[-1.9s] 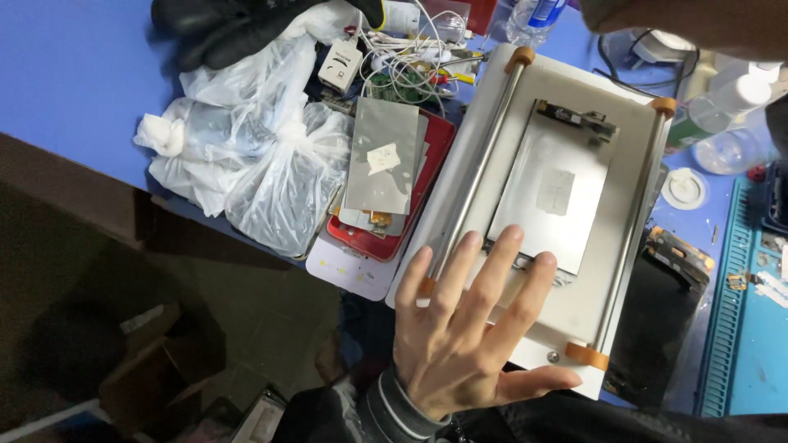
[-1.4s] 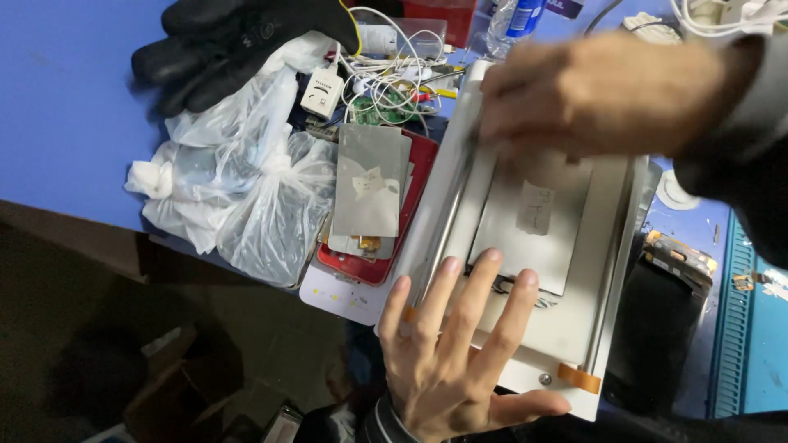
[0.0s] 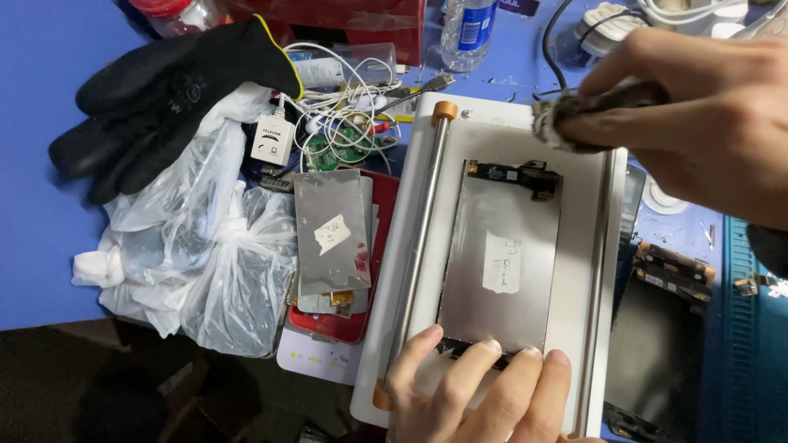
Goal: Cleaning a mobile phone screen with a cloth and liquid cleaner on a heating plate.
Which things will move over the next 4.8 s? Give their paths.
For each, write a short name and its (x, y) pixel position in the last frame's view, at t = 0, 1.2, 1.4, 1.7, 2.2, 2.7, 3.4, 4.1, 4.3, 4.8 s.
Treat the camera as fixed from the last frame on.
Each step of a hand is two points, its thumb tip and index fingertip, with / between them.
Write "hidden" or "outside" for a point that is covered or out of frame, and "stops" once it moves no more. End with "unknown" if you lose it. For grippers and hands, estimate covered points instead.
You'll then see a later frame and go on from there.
grey cleaning cloth: (573, 121) (531, 152) (578, 132) (496, 148) (507, 128) (515, 111) (490, 156) (541, 175) (603, 166) (621, 157)
left hand: (599, 420)/(562, 353) outside/(552, 354) outside/(553, 354) outside/(551, 352) outside/(552, 352) outside/(549, 354) outside/(551, 361) outside/(549, 356) outside/(548, 358) outside/(548, 360)
right hand: (598, 121)/(571, 146) (582, 138)/(548, 154) (592, 118)/(583, 141) (553, 128)/(511, 154) (551, 117)/(515, 135) (557, 100)/(524, 127) (540, 143)/(507, 157) (596, 163)/(566, 184) (621, 159)/(609, 177) (641, 169)/(630, 179)

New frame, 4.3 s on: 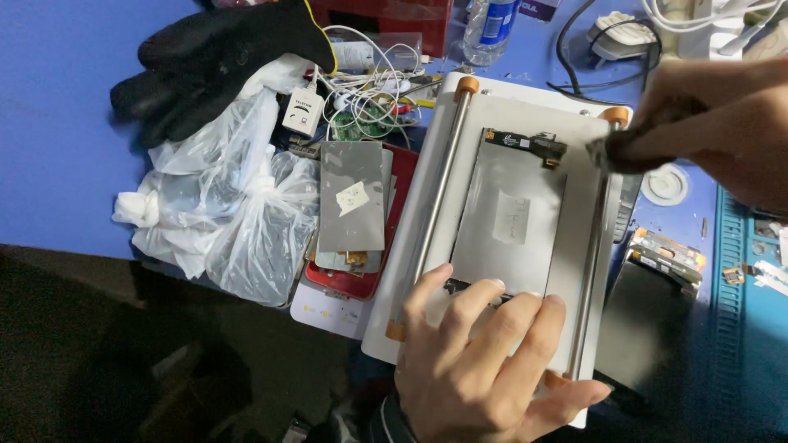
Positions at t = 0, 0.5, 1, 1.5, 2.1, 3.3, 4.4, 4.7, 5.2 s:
grey cleaning cloth: (622, 150) (637, 146) (541, 166) (505, 155) (505, 150) (512, 153) (479, 142) (531, 165) (497, 168)
left hand: (605, 381)/(565, 305) (608, 384)/(566, 307) (613, 378)/(567, 303) (609, 372)/(565, 302) (601, 374)/(557, 307) (597, 381)/(552, 314) stops
right hand: (639, 144)/(626, 160) (656, 158)/(645, 167) (597, 179)/(567, 154) (543, 176)/(519, 150) (555, 157)/(523, 143) (558, 159)/(549, 146) (529, 165)/(513, 145) (570, 180)/(551, 164) (555, 187)/(513, 179)

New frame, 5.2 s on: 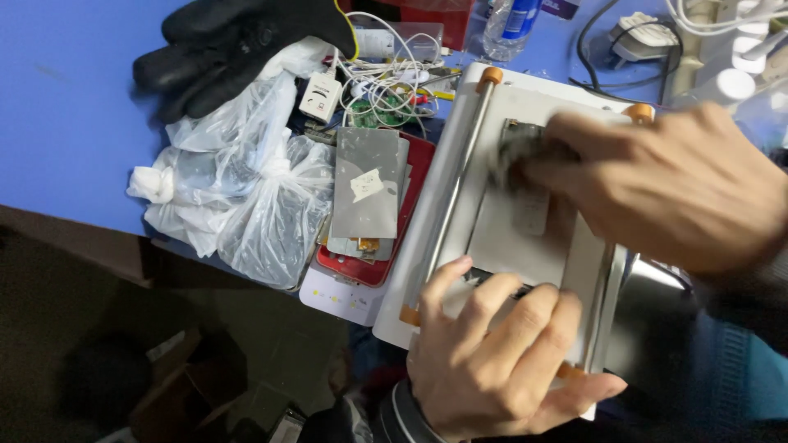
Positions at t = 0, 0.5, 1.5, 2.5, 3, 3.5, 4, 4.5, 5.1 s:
grey cleaning cloth: (520, 158) (513, 189) outside (483, 298) (542, 276) (598, 361) outside (642, 421) outside
clear plastic spray bottle: (761, 123) (761, 123) (761, 123) (765, 276) outside outside outside (781, 127) (781, 127)
left hand: (619, 371)/(573, 301) (617, 380)/(583, 315) outside/(640, 404) (445, 366)/(472, 330) (499, 362)/(517, 321) (550, 394)/(554, 321) (628, 438)/(635, 418) outside/(658, 417) outside/(606, 374)
right hand: (577, 178)/(534, 169) (573, 200)/(574, 197) outside unknown

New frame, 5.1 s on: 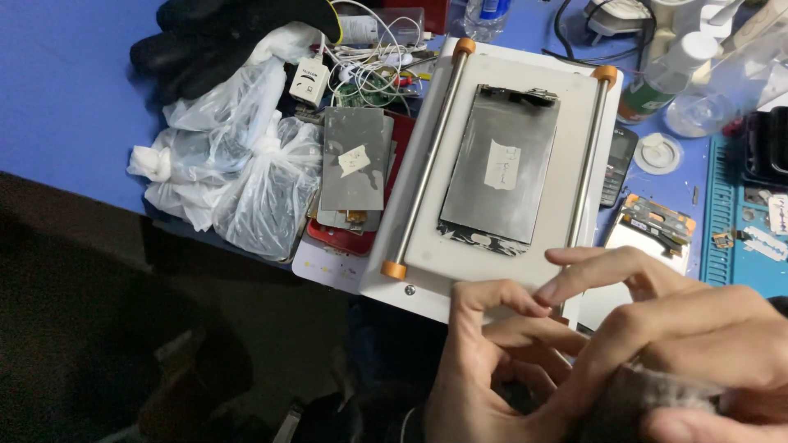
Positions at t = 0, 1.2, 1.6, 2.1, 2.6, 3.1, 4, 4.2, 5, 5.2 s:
grey cleaning cloth: (659, 400) (476, 117) (473, 117) (453, 209) (458, 125) (545, 191) (470, 226) (454, 221) (530, 138) (516, 210)
left hand: (591, 384)/(528, 303) (545, 319)/(510, 222) (536, 324)/(505, 221) (540, 336)/(521, 245) (527, 358)/(526, 258) (525, 304)/(515, 267) (529, 313)/(519, 280) (526, 308)/(518, 278) (544, 314)/(513, 245) (544, 314)/(513, 245)
right hand: (652, 401)/(619, 435) (507, 132)/(485, 123) (506, 137)/(490, 139) (486, 212)/(479, 208) (496, 151)/(474, 153) (554, 192)/(563, 169) (514, 255)/(488, 234) (500, 243)/(476, 229) (567, 167)/(553, 162) (559, 208)/(545, 204)

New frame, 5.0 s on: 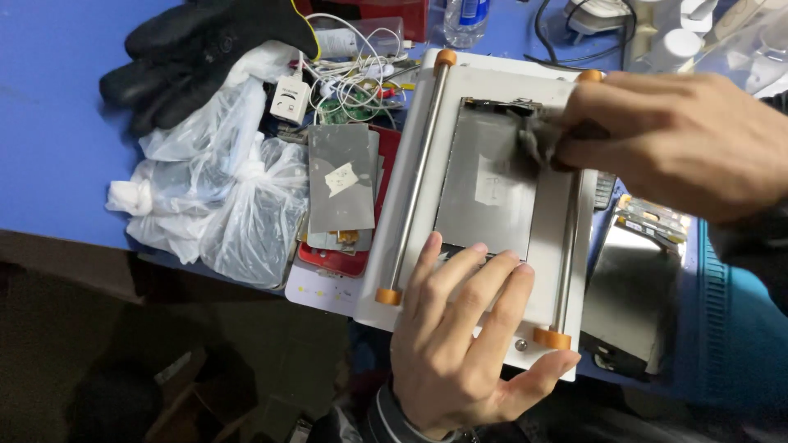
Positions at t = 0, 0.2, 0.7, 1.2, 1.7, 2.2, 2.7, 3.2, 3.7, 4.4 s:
grey cleaning cloth: (542, 138) (529, 216) (529, 133) (556, 125) (563, 121) (621, 147) (568, 158) (560, 272) (558, 179) (531, 236)
left hand: (576, 351)/(534, 269) (578, 355)/(534, 269) (587, 364)/(541, 269) (591, 364)/(547, 271) (594, 358)/(543, 266) (580, 356)/(504, 263) (572, 351)/(497, 265) (574, 346)/(497, 259) (575, 345)/(500, 263) (566, 334)/(492, 259)
right hand: (584, 167)/(568, 163) (577, 213)/(561, 209) (578, 164)/(558, 158) (595, 137)/(579, 133) (605, 145)/(582, 149) (623, 186)/(629, 158) (598, 156)/(591, 162) (583, 278)/(577, 273) (593, 172)/(587, 182) (579, 221)/(573, 231)

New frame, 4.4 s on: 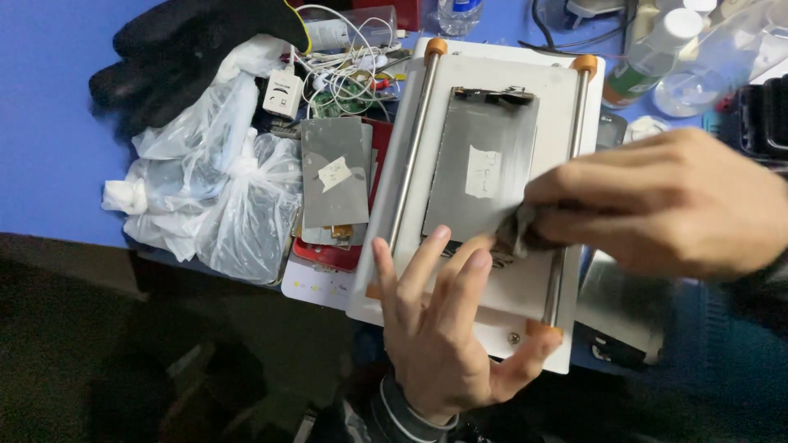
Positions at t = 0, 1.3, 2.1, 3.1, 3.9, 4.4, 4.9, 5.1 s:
grey cleaning cloth: (523, 231) (498, 273) (465, 279) (462, 280) (462, 280) (443, 273) (475, 284) (445, 269)
left hand: (554, 330)/(481, 256) (486, 319)/(438, 233) (442, 356)/(426, 234) (471, 358)/(449, 243) (481, 353)/(446, 238) (458, 395)/(384, 238) (463, 380)/(392, 234) (464, 383)/(391, 232)
right hand: (574, 216)/(567, 226) (539, 320)/(524, 289) (520, 324)/(494, 289) unknown

